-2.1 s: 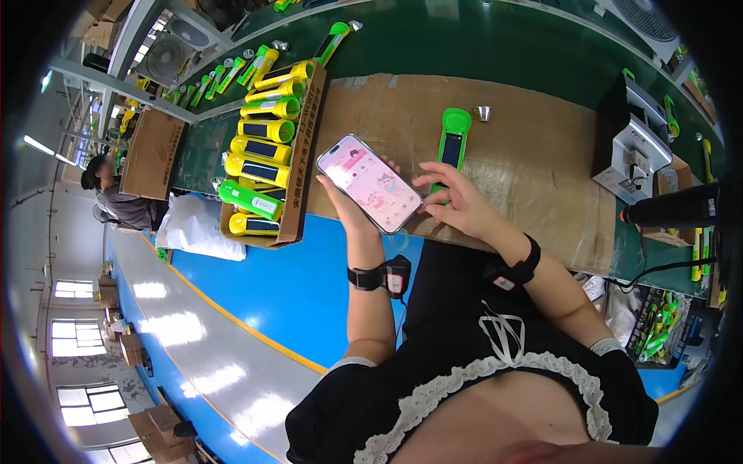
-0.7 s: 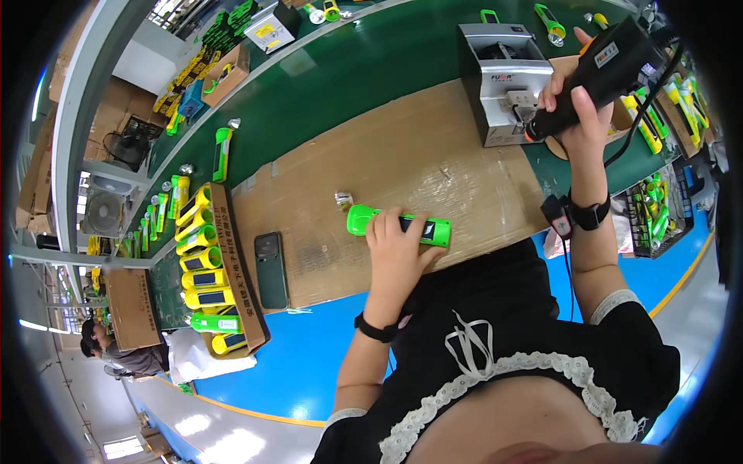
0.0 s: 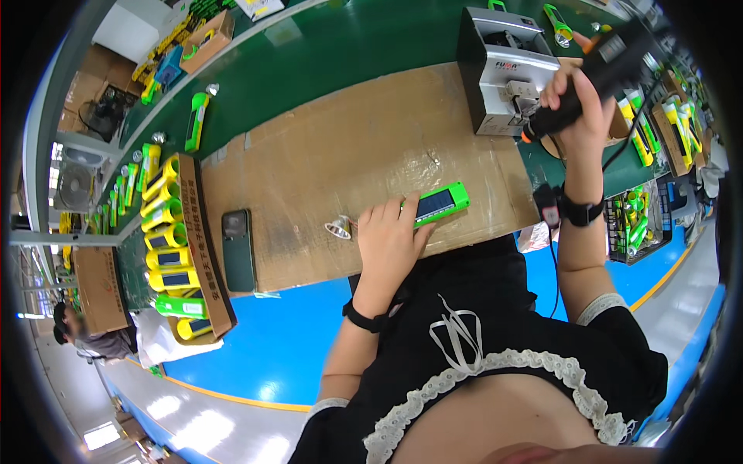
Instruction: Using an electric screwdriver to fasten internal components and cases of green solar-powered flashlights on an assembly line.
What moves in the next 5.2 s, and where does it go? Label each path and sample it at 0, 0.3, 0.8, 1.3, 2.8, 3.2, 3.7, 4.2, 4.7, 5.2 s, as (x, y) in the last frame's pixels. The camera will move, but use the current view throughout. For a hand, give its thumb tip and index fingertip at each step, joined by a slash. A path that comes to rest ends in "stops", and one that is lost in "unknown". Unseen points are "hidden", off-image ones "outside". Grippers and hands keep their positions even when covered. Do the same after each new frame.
black electric screwdriver: (592, 79) (582, 178) (550, 179) (551, 180) (562, 153) (542, 155) (516, 142) (515, 135) (606, 135) (585, 52)
left hand: (431, 226)/(417, 197) (430, 223)/(416, 192) (430, 220)/(418, 192) (435, 221)/(420, 193) (469, 216)/(459, 185) (469, 214)/(459, 186) (465, 205)/(453, 182) (466, 207)/(453, 183) (470, 209)/(456, 184) (470, 210)/(450, 177)
right hand: (571, 73)/(566, 37) (571, 198)/(567, 113) (526, 198)/(531, 126) (513, 202)/(521, 128) (533, 155)/(540, 91) (513, 161)/(523, 99) (482, 159)/(489, 108) (483, 157)/(487, 107) (595, 132)/(603, 67) (557, 44)/(576, 16)

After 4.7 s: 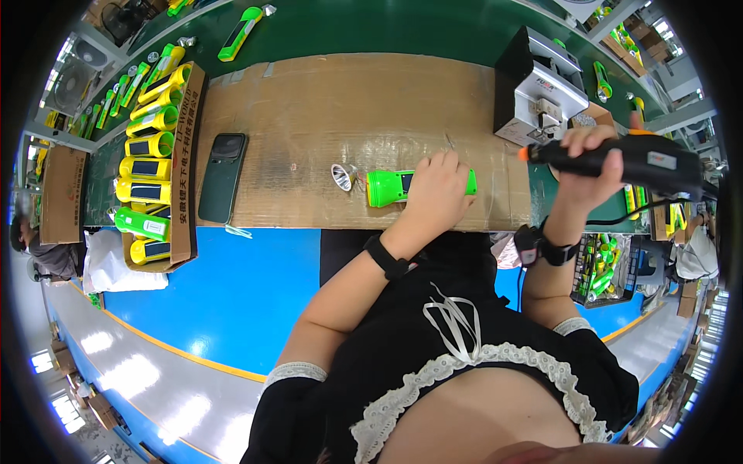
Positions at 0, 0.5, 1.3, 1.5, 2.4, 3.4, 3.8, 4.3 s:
black electric screwdriver: (621, 161) (617, 98) (543, 185) (532, 182) (541, 187) (511, 148) (542, 182) (645, 225)
green solar flashlight: (420, 186) (420, 185) (420, 183) (419, 185) (422, 183) (419, 183) (434, 190) (467, 197)
left hand: (471, 200)/(465, 172) (474, 198)/(466, 161) (426, 197)/(416, 169) (425, 199)/(416, 170) (428, 200)/(414, 169) (411, 197)/(410, 168) (423, 209)/(424, 175) (447, 217)/(450, 180)
right hand: (614, 155)/(631, 113) (597, 83)/(619, 70) (500, 194)/(524, 119) (489, 192)/(514, 118) (513, 192)/(536, 123) (451, 168)/(475, 114) (474, 195)/(496, 131) (644, 246)/(667, 169)

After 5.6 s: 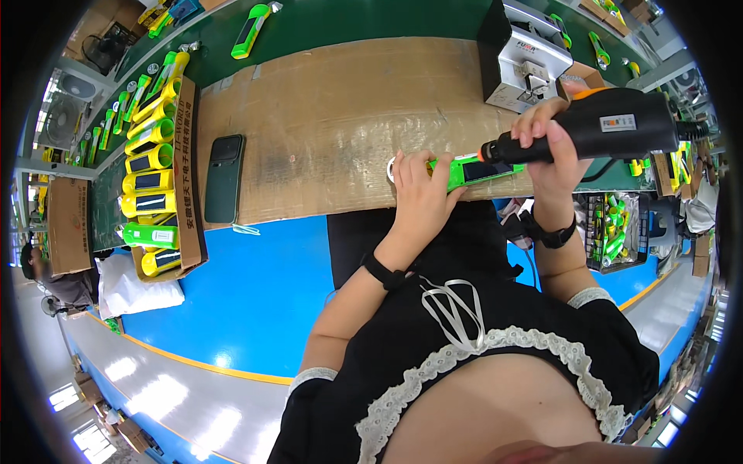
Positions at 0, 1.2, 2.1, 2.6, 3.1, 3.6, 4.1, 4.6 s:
black electric screwdriver: (589, 128) (589, 71) (569, 128) (536, 102) (522, 99) (621, 152) (588, 72) (587, 173)
green solar flashlight: (464, 172) (471, 170) (462, 170) (461, 165) (457, 167) (400, 95) (434, 4) (434, 4)
green solar flashlight: (251, 31) (251, 31) (251, 31) (251, 31) (251, 31) (251, 31) (277, 15) (216, 51)
left hand: (461, 187)/(451, 156) (462, 187)/(456, 154) (460, 185)/(453, 154) (460, 181)/(451, 147) (449, 184)/(447, 155) (413, 127)/(388, 108) (287, 37)/(270, 33) (226, 63)/(201, 70)
right hand: (551, 122)/(567, 76) (568, 57)/(576, 32) (537, 127)/(552, 77) (478, 118)/(494, 76) (474, 120)/(487, 80) (595, 156)/(605, 105) (561, 74)/(571, 48) (587, 170)/(583, 159)

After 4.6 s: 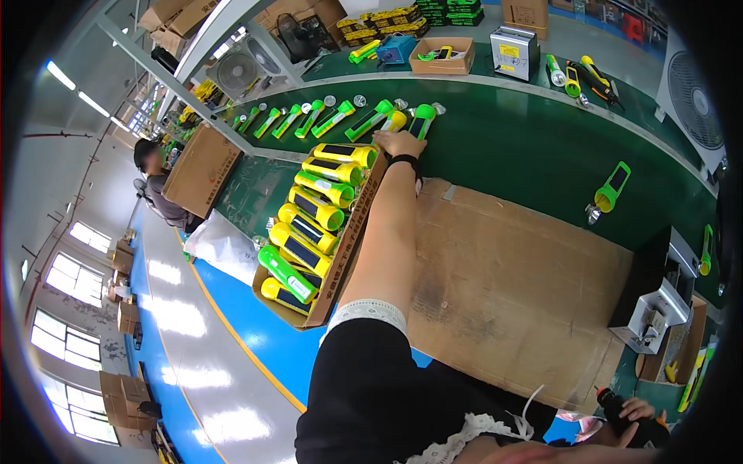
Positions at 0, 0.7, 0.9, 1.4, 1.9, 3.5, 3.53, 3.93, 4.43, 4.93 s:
black electric screwdriver: (633, 422) (637, 422) (654, 417) hidden (706, 308) (627, 406) (627, 405) hidden hidden (671, 396)
green solar flashlight: (420, 125) (444, 138) (487, 192) (490, 360) (540, 368) (542, 360) (544, 360) (545, 354) (541, 359) (541, 364)
yellow solar flashlight: (391, 128) (349, 154) stops
left hand: (425, 143)/(400, 134) (454, 156)/(430, 151) (491, 221)/(478, 188) (496, 372)/(503, 341) (539, 375)/(544, 351) (548, 375)/(552, 350) (548, 375)/(553, 351) (548, 370)/(546, 350) (569, 378)/(578, 357) (567, 383)/(579, 365)
right hand: (634, 420)/(640, 408) (631, 413)/(661, 393) (650, 404)/(675, 390) unknown

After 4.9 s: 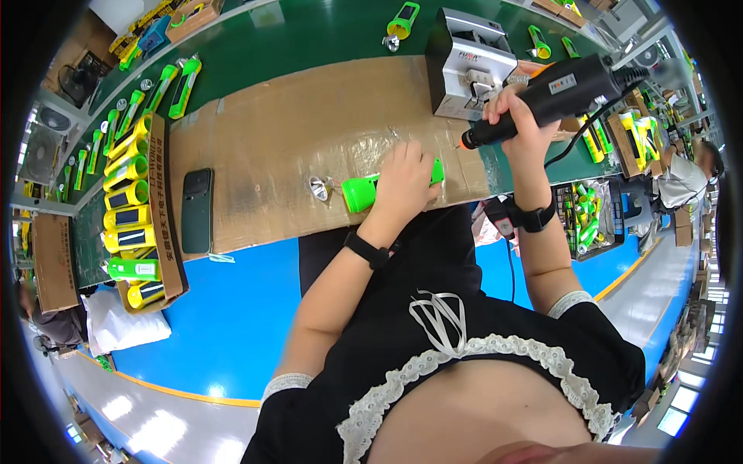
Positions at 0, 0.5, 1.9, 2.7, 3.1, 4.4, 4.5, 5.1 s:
black electric screwdriver: (548, 100) (511, 108) (532, 50) (504, 142) (488, 138) (537, 56) (532, 47) (532, 103)
green solar flashlight: (392, 184) (392, 184) (387, 184) (402, 176) (399, 176) (409, 177) stops
left hand: (435, 184)/(431, 160) (434, 184)/(428, 163) (377, 208)/(363, 171) (407, 190)/(396, 165) (406, 189)/(396, 167) (398, 193)/(389, 166) (398, 194)/(389, 165) (401, 190)/(393, 161)
right hand: (509, 98)/(520, 66) (467, 116)/(481, 83) (506, 44)/(522, 26) (454, 148)/(472, 101) (433, 146)/(453, 108) (505, 50)/(525, 35) (500, 45)/(515, 27) (495, 103)/(504, 64)

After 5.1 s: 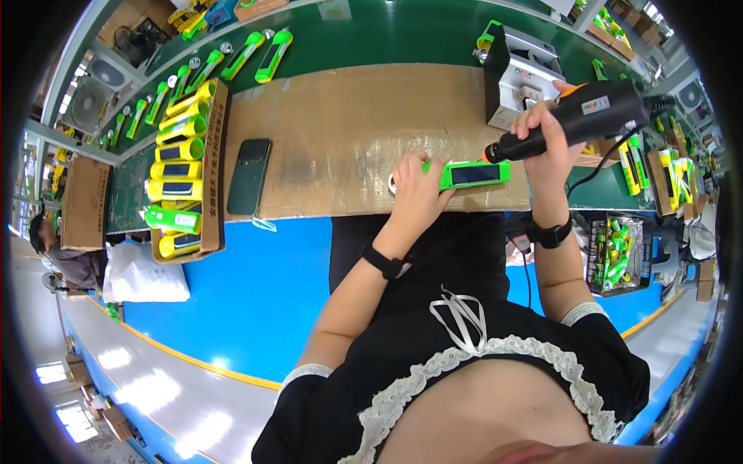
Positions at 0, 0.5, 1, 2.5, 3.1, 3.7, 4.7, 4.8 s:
black electric screwdriver: (575, 119) (531, 124) (508, 114) (604, 158) (592, 196) (618, 118) (592, 170) (593, 171)
green solar flashlight: (489, 35) (489, 35) (489, 35) (440, 62) (453, 38) stops
green solar flashlight: (274, 56) (274, 56) (274, 56) (274, 56) (297, 36) (433, 163) (455, 164) (455, 165)
left hand: (449, 190)/(446, 161) (453, 193)/(448, 163) (452, 188)/(445, 156) (449, 88)/(429, 66) (295, 75)/(278, 70) (438, 232)/(445, 183) (482, 194)/(471, 168) (482, 193)/(471, 168)
right hand: (543, 115)/(554, 81) (487, 127)/(503, 91) (464, 125)/(480, 93) (578, 160)/(593, 114) (576, 188)/(593, 168) (592, 99)/(608, 85) (557, 164)/(576, 134) (557, 163)/(576, 134)

